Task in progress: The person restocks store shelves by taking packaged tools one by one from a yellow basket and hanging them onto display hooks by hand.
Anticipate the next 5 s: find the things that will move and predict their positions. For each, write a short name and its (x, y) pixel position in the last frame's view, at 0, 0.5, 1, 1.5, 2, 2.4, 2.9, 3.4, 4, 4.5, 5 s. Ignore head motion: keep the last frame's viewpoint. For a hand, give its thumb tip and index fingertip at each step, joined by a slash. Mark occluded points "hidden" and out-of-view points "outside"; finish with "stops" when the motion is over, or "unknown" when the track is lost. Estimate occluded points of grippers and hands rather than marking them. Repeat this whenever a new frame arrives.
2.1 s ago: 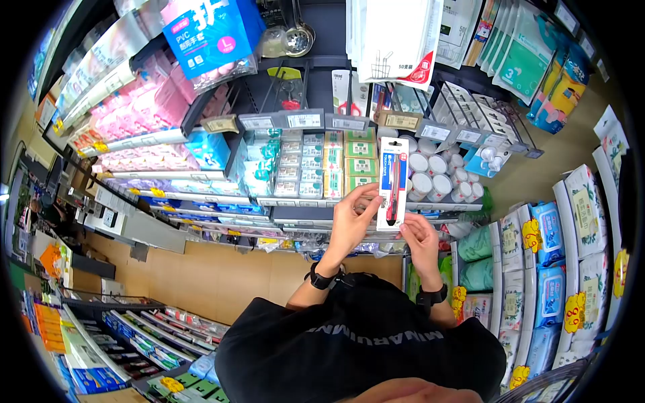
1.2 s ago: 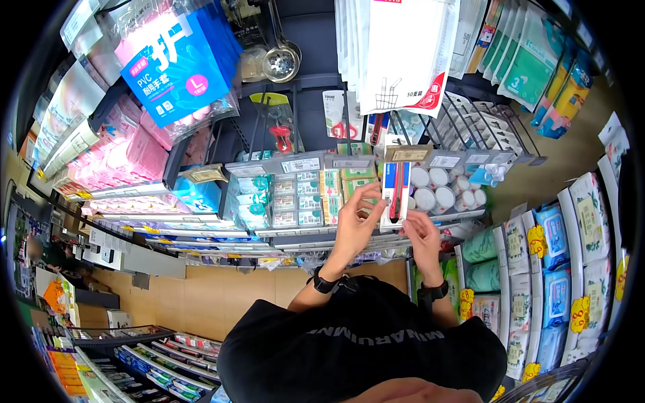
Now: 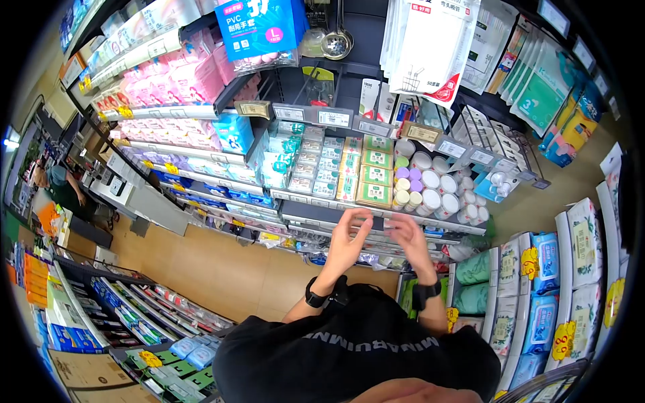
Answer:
left hand: (371, 222)/(369, 213) (375, 327)/(374, 316) (397, 391)/(400, 382) outside outside outside unknown
right hand: (393, 234)/(396, 216) (426, 342)/(427, 322) outside/(431, 389) outside outside unknown

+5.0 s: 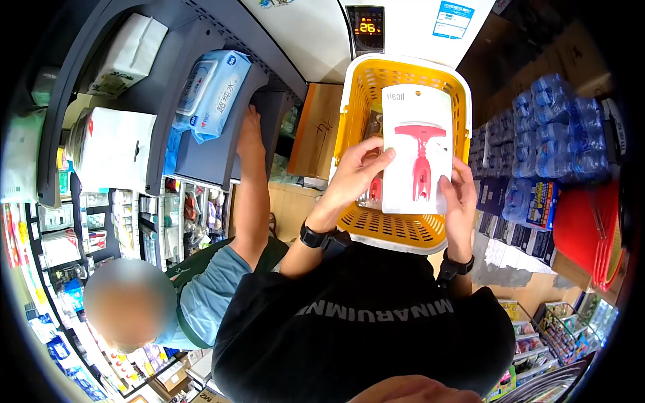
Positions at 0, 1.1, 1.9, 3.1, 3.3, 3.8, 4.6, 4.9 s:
red squeegee on a white card: (417, 149) (405, 211) (396, 156) (377, 168) (349, 178) (237, 248) (201, 315) (194, 320)
left hand: (394, 155)/(398, 152) (363, 211)/(370, 204) (352, 161)/(359, 155) (369, 186)/(362, 167) (336, 195)/(329, 182) (232, 266)/(232, 257) (205, 321)/(203, 308) (191, 320)/(197, 306)
right hand: (443, 178)/(447, 157) (437, 240)/(437, 226) (430, 186)/(439, 160) (392, 196)/(386, 159) (385, 194)/(378, 159) (277, 248)/(266, 229) (207, 310)/(199, 298) (198, 319)/(193, 310)

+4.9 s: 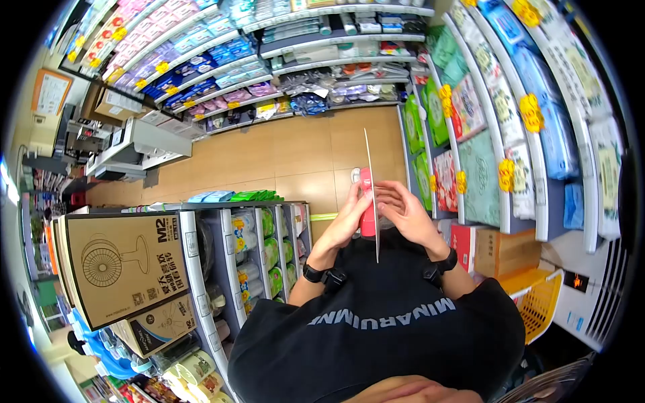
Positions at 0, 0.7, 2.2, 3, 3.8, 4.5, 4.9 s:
red squeegee on a white card: (370, 196) (303, 67) outside outside outside stops
left hand: (368, 192)/(369, 179) (285, 79)/(285, 76) outside (199, 5)/(199, 2) (227, 1)/outside (370, 38)/(382, 43) (407, 121)/(418, 127)
right hand: (379, 207)/(378, 185) (329, 69)/(323, 66) outside outside outside (396, 80)/(409, 81) (414, 166)/(427, 169)

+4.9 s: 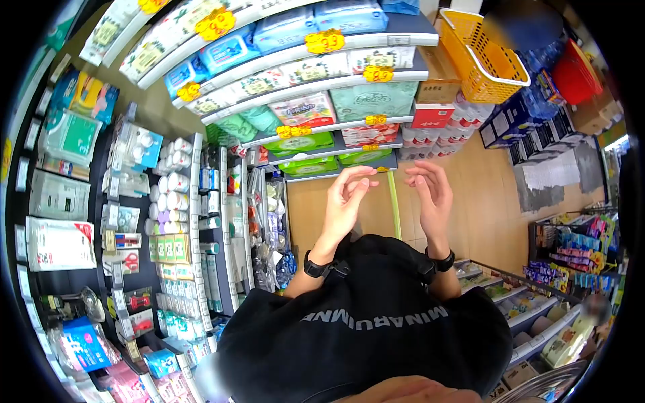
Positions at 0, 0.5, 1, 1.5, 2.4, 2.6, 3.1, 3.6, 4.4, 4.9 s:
blue pack of wet wipes: (401, 6) (401, 6) (401, 6) outside (419, 15) (413, 18) (418, 24) (414, 26) (412, 17) (412, 17)
left hand: (367, 181)/(371, 169) (433, 127)/(436, 121) (446, 45)/(443, 40) (428, 2)/outside (426, 18)/outside (422, 19)/(405, 0) (413, 17)/(404, 3) (419, 24)/(410, 3) (501, 50)/(497, 42) (469, 49)/(459, 49)
right hand: (418, 177)/(416, 163) (483, 152)/(483, 141) (506, 89)/(504, 82) (496, 60)/(491, 53) (446, 2)/outside outside (440, 16)/(440, 14) (448, 22)/(445, 19) (516, 60)/(510, 56) (526, 58)/(521, 54)

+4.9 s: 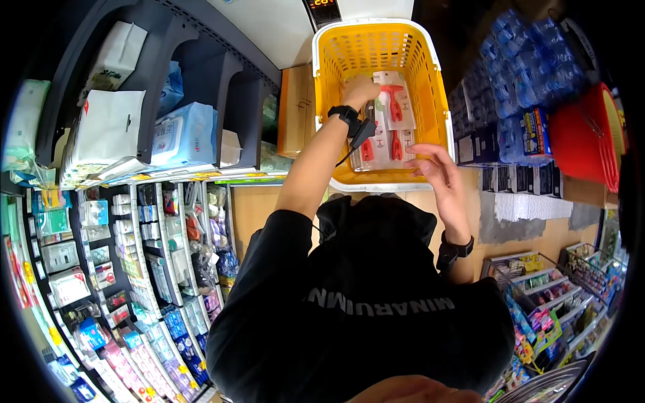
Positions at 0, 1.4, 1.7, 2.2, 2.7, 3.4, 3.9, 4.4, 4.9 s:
orange corkscrew on a grey and yellow card: (363, 109) (376, 88) (328, 137) (241, 286) (227, 358) (182, 348) (157, 327) (144, 326) (130, 325)
left hand: (377, 85)/(367, 82) (388, 109)/(363, 107) (349, 162)/(316, 151) (252, 299)/(239, 288) (247, 366)/(241, 359) (198, 356)/(195, 351) (171, 334)/(169, 330) (154, 331)/(154, 328) (137, 329)/(137, 327)
right hand: (423, 164)/(416, 149) (411, 140)/(416, 110) (370, 175)/(366, 148) (302, 282)/(286, 269) (260, 345)/(247, 338) (198, 333)/(192, 329) (169, 310)/(166, 308) (151, 312)/(150, 310) (137, 314)/(135, 312)

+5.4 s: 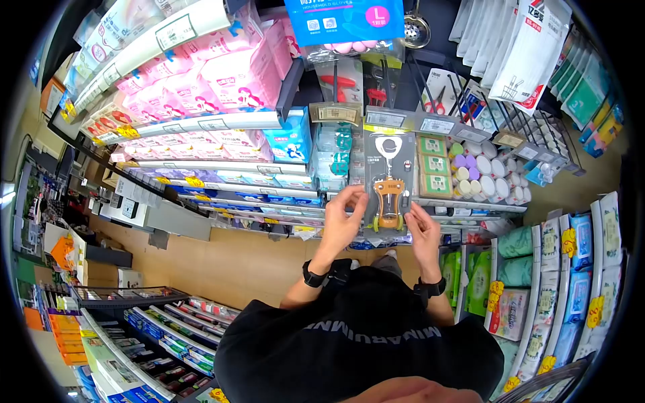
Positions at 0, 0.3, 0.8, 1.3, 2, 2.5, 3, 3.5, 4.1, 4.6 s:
orange corkscrew on a grey and yellow card: (388, 184) (390, 184) (390, 171) (387, 166) (386, 116) (383, 95) (378, 90) stops
left hand: (365, 197)/(365, 190) (366, 199)/(365, 194) (368, 186)/(367, 181) (365, 182)/(364, 178) (368, 125)/(362, 126) (372, 121)/(371, 114) (382, 141)/(381, 135) (436, 205)/(442, 205) (507, 347)/(503, 356) outside
right hand: (406, 216)/(410, 202) (406, 219)/(410, 205) (407, 206)/(411, 193) (404, 203)/(406, 190) (404, 147)/(406, 141) (401, 125)/(402, 119) (402, 130)/(404, 125) (464, 237)/(465, 225) (491, 391)/(496, 388) outside

